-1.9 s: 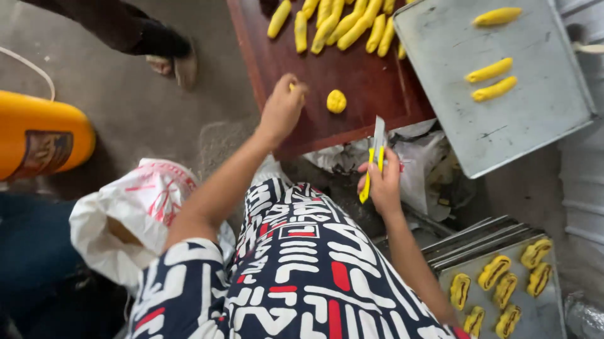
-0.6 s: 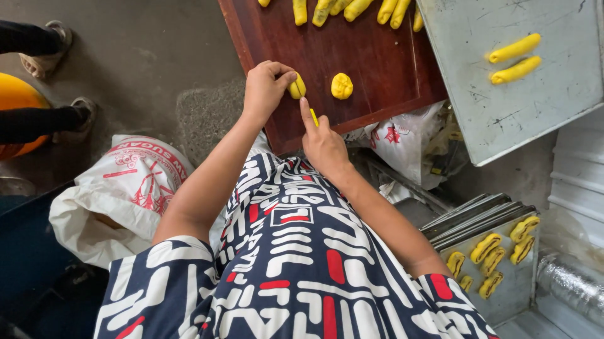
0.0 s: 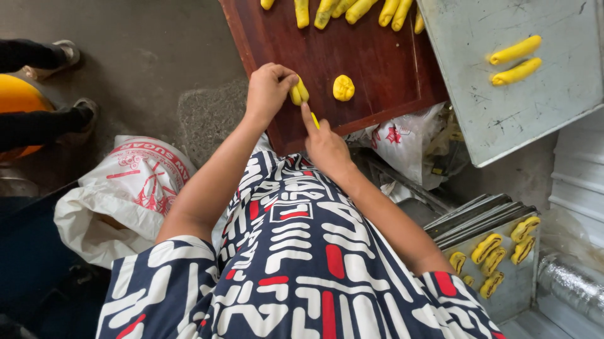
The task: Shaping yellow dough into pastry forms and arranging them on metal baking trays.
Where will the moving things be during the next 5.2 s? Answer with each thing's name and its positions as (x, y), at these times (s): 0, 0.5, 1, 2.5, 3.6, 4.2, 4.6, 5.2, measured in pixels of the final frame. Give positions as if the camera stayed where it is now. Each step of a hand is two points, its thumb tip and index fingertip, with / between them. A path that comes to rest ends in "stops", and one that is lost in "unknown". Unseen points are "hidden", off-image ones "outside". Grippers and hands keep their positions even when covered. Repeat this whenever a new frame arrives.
yellow utility knife: (314, 119) (319, 97) (328, 73) (328, 73) (328, 73) (333, 160) (391, 201) (407, 203)
yellow dough roll: (298, 91) (304, 98) (430, 106) (567, 329) stops
yellow dough roll: hidden hidden hidden hidden outside (304, 137) (275, 165) (301, 136)
left hand: (295, 78)/(292, 75) (305, 100)/(301, 90) (380, 102)/(382, 91) (421, 84)/(423, 70) outside (306, 124)/(302, 109) (320, 152)/(299, 117) (297, 123)/(293, 114)
right hand: (311, 141)/(307, 106) (320, 118)/(330, 84) (387, 111)/(387, 94) (558, 205)/(564, 207) (401, 203)/(405, 190) (336, 177)/(345, 161) (382, 212)/(388, 201) (413, 212)/(403, 197)

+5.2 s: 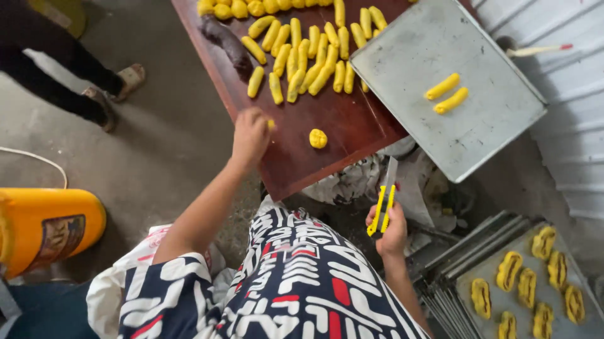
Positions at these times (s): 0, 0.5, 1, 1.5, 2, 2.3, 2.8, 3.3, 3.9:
yellow utility knife: (384, 200) (335, 169) (313, 155) (308, 152) (304, 153) (299, 140) (290, 121) stops
yellow dough roll: (270, 124) (292, 134) (293, 124) (296, 124) (293, 127) (297, 129) (334, 139) (502, 211) outside
left hand: (275, 130)/(271, 121) (299, 154)/(301, 145) (291, 116)/(289, 113) (294, 117)/(290, 116) (292, 119)/(289, 118) (301, 124)/(296, 111) (323, 132)/(320, 131) (464, 176)/(466, 180) (596, 327)/(598, 322)
right hand: (392, 209)/(381, 196) (335, 180)/(346, 156) (306, 168)/(306, 141) (303, 165)/(301, 138) (301, 167)/(299, 138) (315, 185)/(314, 157) (332, 154)/(337, 135) (465, 213)/(471, 200) outside

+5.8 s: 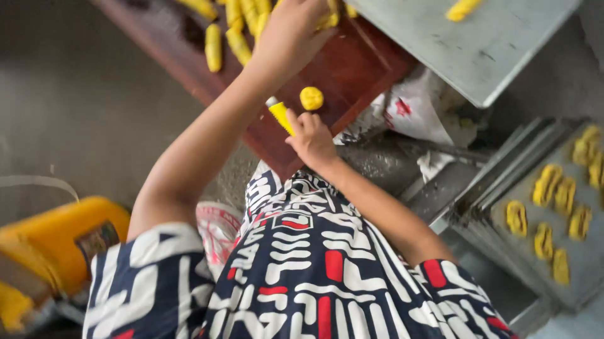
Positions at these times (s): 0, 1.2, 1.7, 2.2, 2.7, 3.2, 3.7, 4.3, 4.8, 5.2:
yellow utility knife: (279, 114) (298, 142) (297, 142) (279, 130) (261, 119) (261, 119) (261, 119) (261, 119) (314, 149) (295, 148)
yellow dough roll: hidden (254, 129) (256, 129) (255, 131) (287, 124) (444, 153) outside outside stops
yellow dough roll: (463, 8) (463, 8) (463, 8) (463, 8) (463, 8) (463, 8) (463, 8) (463, 8) (463, 8) (517, 17)
right hand: (291, 141)/(290, 111) (296, 163)/(279, 139) (296, 163)/(280, 137) (311, 175)/(300, 149) (295, 135)/(302, 112) (450, 176)/(466, 158) outside (581, 199)/(597, 195) (349, 173)/(348, 163) (347, 162)/(349, 148)

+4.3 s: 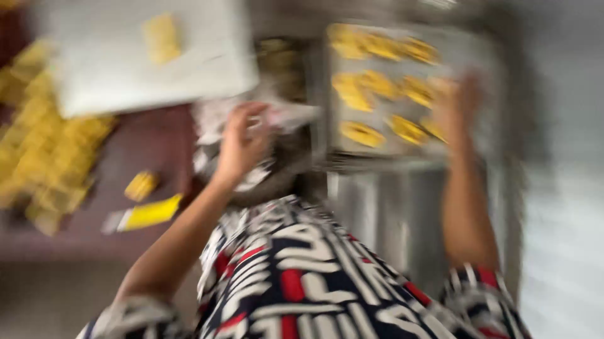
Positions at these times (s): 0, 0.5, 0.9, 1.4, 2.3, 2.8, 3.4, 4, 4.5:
yellow utility knife: (146, 216) (194, 205) (185, 213) (256, 207) (183, 246) (182, 249) (183, 247) (159, 237) (148, 221)
yellow dough roll: (162, 39) (162, 39) (266, 6) (147, 116) (191, 218) (194, 221) (191, 223) (187, 236) (190, 199)
left hand: (268, 123)/(266, 106) (149, 149)/(140, 139) (238, 27)/(211, 7) (102, 168)/(86, 162) (140, 245)/(134, 240) (144, 246)/(143, 244) (143, 245)/(142, 243) (162, 255)/(154, 254) (160, 224)/(151, 215)
right hand: (434, 95)/(441, 84) (197, 212)/(190, 205) (206, 201)/(197, 190) (247, 217)/(237, 208) (178, 265)/(143, 260) (182, 267)/(149, 260) (190, 262)/(159, 254) (173, 246)/(147, 232) (179, 214)/(176, 201)

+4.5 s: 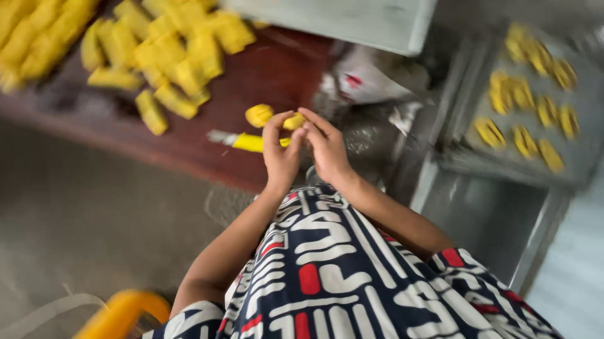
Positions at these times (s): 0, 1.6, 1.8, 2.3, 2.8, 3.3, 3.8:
metal baking tray: (340, 17) (340, 17) (340, 17) outside (410, 132) (438, 216) (434, 212)
yellow dough roll: (293, 121) (603, 41) stops
left hand: (299, 128)/(292, 116) (397, 58)/(397, 52) (323, 64)/(321, 57) (256, 114)/(258, 109) (232, 134)/(235, 125) (278, 100)/(284, 97) (304, 105)/(309, 99)
right hand: (309, 126)/(304, 113) (602, 56)/outside outside (416, 14)/(411, 12) unknown

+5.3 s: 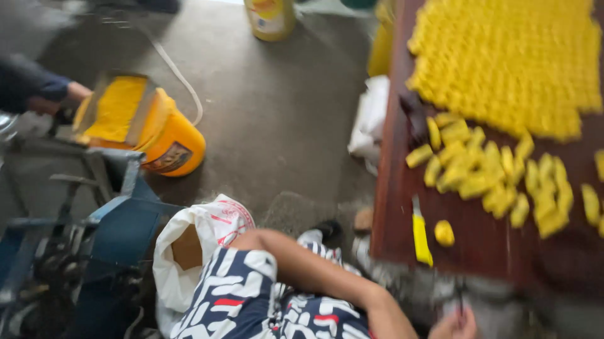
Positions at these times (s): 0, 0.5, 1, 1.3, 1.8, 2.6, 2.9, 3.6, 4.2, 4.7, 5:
yellow utility knife: (420, 234) (420, 234) (406, 229) (410, 227) (431, 247) (398, 196) (394, 196) (384, 192) (376, 157) (421, 176) (421, 176)
yellow dough roll: hidden (493, 85) hidden hidden hidden (406, 156) (402, 160) (401, 161) (395, 175) outside outside
left hand: (404, 332)/(416, 336) (436, 240)/(451, 234) (459, 118)/(450, 107) (466, 124)/(469, 117) (421, 133)/(427, 125) (393, 155)/(395, 150) (392, 158)/(394, 152) (391, 159)/(392, 155) (375, 167)/(373, 164) (556, 293)/(560, 280) outside
right hand: (457, 276)/(466, 268) (455, 248)/(459, 240) (415, 244)/(428, 228) (418, 236)/(429, 220) (437, 246)/(433, 241) (396, 202)/(410, 178) (393, 202)/(403, 176) (381, 202)/(391, 175) (387, 175)/(384, 159) (553, 303)/(553, 290) outside

